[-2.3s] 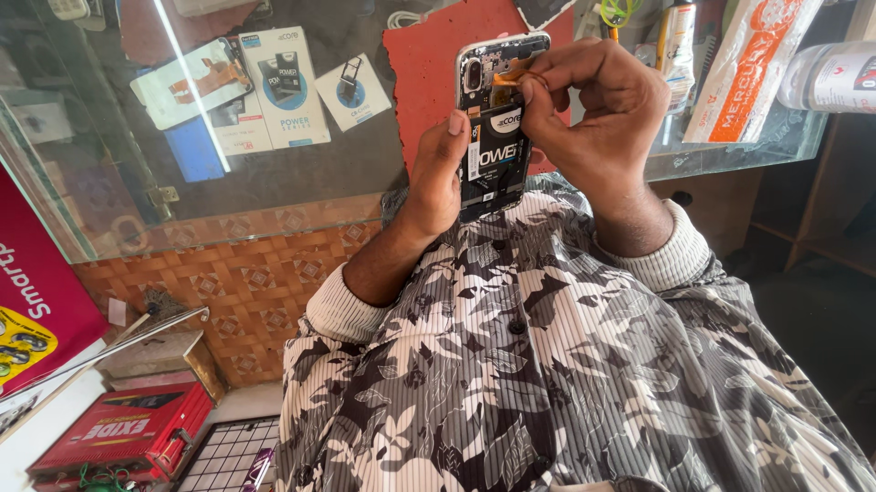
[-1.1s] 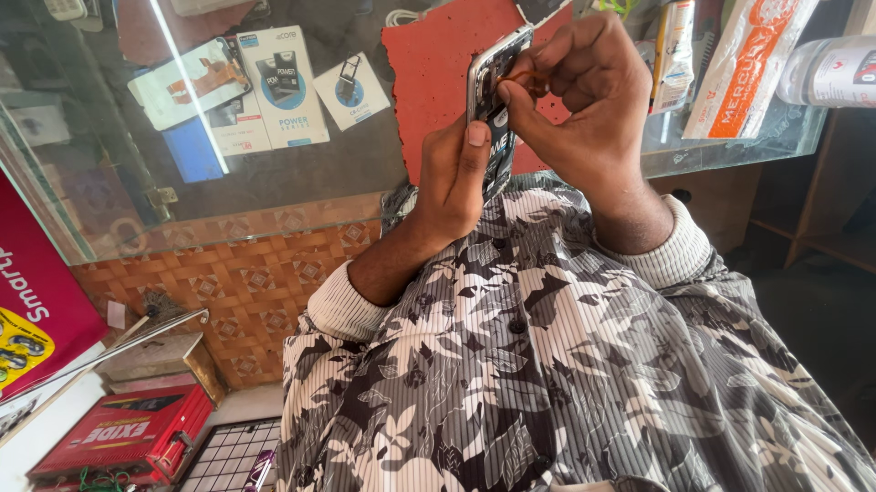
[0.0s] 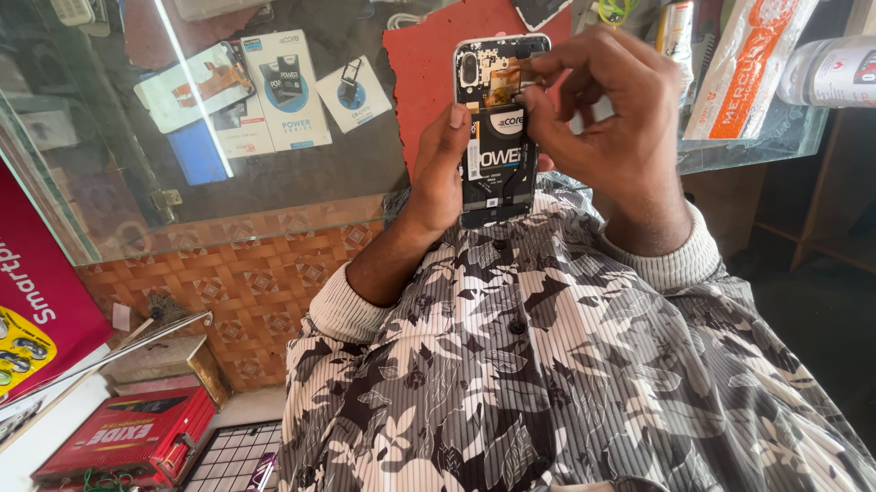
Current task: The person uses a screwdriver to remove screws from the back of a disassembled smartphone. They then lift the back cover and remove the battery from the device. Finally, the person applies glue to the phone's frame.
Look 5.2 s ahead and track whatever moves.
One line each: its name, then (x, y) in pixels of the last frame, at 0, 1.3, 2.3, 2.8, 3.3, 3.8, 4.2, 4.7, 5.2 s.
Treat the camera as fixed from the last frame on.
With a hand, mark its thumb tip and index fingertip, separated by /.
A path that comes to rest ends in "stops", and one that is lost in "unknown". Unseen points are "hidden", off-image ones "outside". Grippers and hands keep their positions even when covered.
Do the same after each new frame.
smartphone with exposed battery: (498, 131) (339, 130) (446, 103) (509, 82) (524, 99) (543, 116) (531, 122) (534, 112) (536, 107)
left hand: (451, 110)/(500, 109) (284, 124)/(310, 100) (423, 107)/(439, 112) (374, 80)/(360, 70) (360, 80)/(342, 67) (395, 86)/(387, 85) (492, 118)/(491, 98) (484, 111)/(479, 90) (479, 116)/(480, 108)
right hand: (535, 85)/(548, 71) (651, 57)/(645, 49) (465, 189)/(502, 78) (512, 126)/(511, 64) (518, 134)/(521, 60) (539, 149)/(532, 106) (544, 135)/(517, 97) (536, 131)/(519, 78) (541, 129)/(521, 73)

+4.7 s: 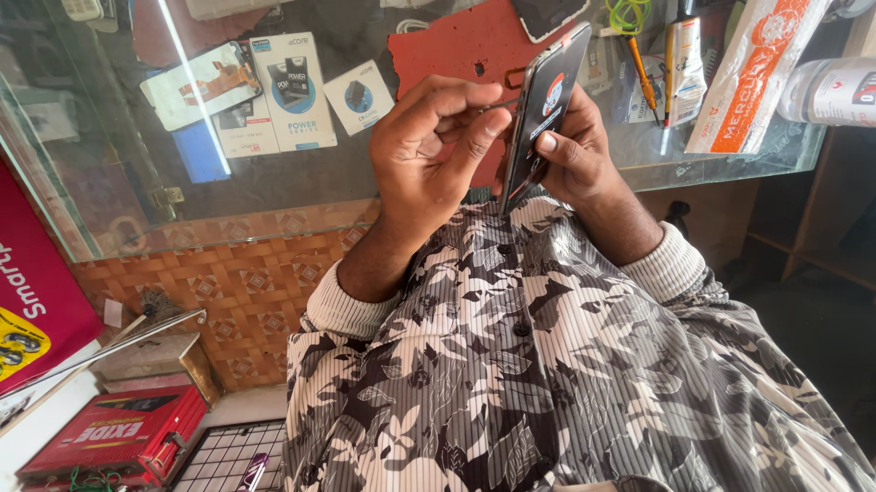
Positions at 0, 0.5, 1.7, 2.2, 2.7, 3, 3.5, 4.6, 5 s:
smartphone with exposed battery: (542, 118) (544, 113) (528, 141) (526, 150) (510, 145) (508, 138) (496, 131) (476, 163) (472, 138)
left hand: (496, 115)/(492, 93) (491, 119)/(495, 111) (471, 156)/(476, 80) (478, 174)/(492, 105) (491, 153)/(487, 77) (505, 132)/(501, 92) (410, 130)/(400, 82) (476, 171)/(455, 156) (476, 139)/(455, 122)
right hand: (544, 137)/(528, 83) (548, 135)/(530, 79) (530, 163)/(526, 98) (527, 173)/(520, 107) (511, 163)/(518, 114) (509, 171)/(521, 113) (549, 141)/(564, 130) (545, 149)/(556, 134) (523, 120)/(529, 122)

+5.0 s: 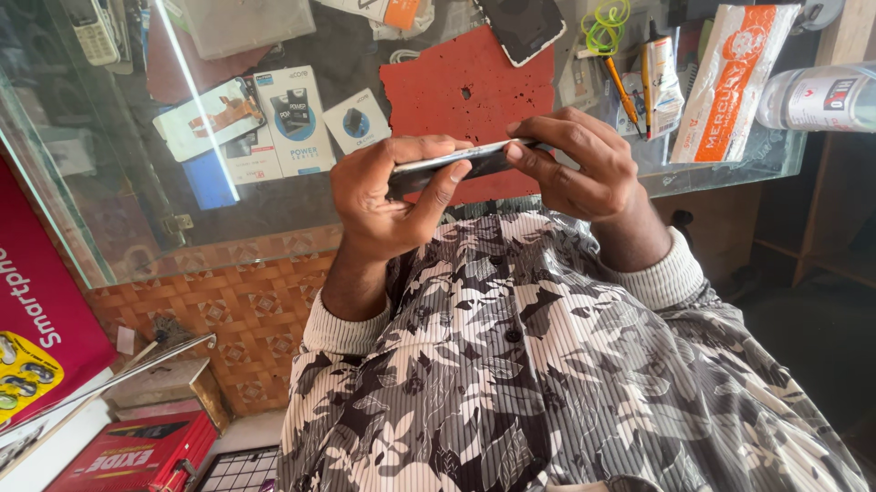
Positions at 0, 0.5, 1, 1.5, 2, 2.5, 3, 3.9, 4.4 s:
smartphone with exposed battery: (460, 163) (486, 131) (508, 112) (522, 112) (514, 119) stops
yellow T-7000 glue tube: (660, 82) (660, 82) (660, 82) (673, 53) (480, 167) (459, 177) (486, 175) (501, 177) (505, 171)
small white glue cap: (584, 53) (584, 53) (584, 53) (584, 53) (584, 53) (581, 66) (572, 138) (563, 164) (562, 165)
orange screwdriver: (621, 92) (621, 92) (621, 92) (621, 92) (626, 67) (718, 60) stops
left hand: (462, 164)/(442, 150) (475, 167)/(465, 152) (478, 164)/(472, 155) (491, 161)/(479, 138) (501, 150)/(507, 128) (502, 158)/(492, 182) (525, 152)/(501, 174) (532, 176)/(506, 171) (530, 173)/(504, 168)
right hand: (507, 145)/(512, 147) (509, 137)/(523, 139) (528, 153)/(539, 145) (661, 51)/(701, 13) (617, 81)/(632, 64) (597, 73)/(600, 45) (583, 139)/(590, 126) (571, 163)/(581, 150) (559, 172)/(572, 158)

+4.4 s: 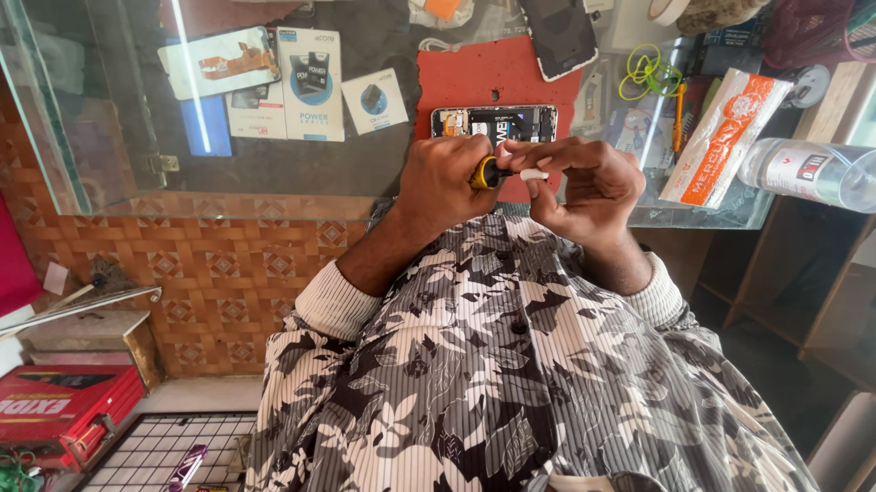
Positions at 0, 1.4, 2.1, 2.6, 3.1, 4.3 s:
smartphone with exposed battery: (494, 128) (494, 128) (494, 128) (494, 128) (494, 128) (486, 113)
yellow T-7000 glue tube: (479, 172) (481, 181) (495, 168) (498, 167) (492, 153) (637, 81)
small white glue cap: (534, 174) (512, 184) hidden hidden (526, 167) (696, 114)
left hand: (503, 176)/(479, 166) (489, 193)/(481, 174) (499, 181)/(488, 162) (510, 173)/(487, 157) (521, 153)/(494, 141) (476, 150)/(450, 65)
right hand: (530, 176)/(544, 165) (500, 191)/(516, 178) (502, 182)/(525, 177) (513, 176)/(526, 195) (507, 173)/(528, 178) (646, 94)/(674, 83)

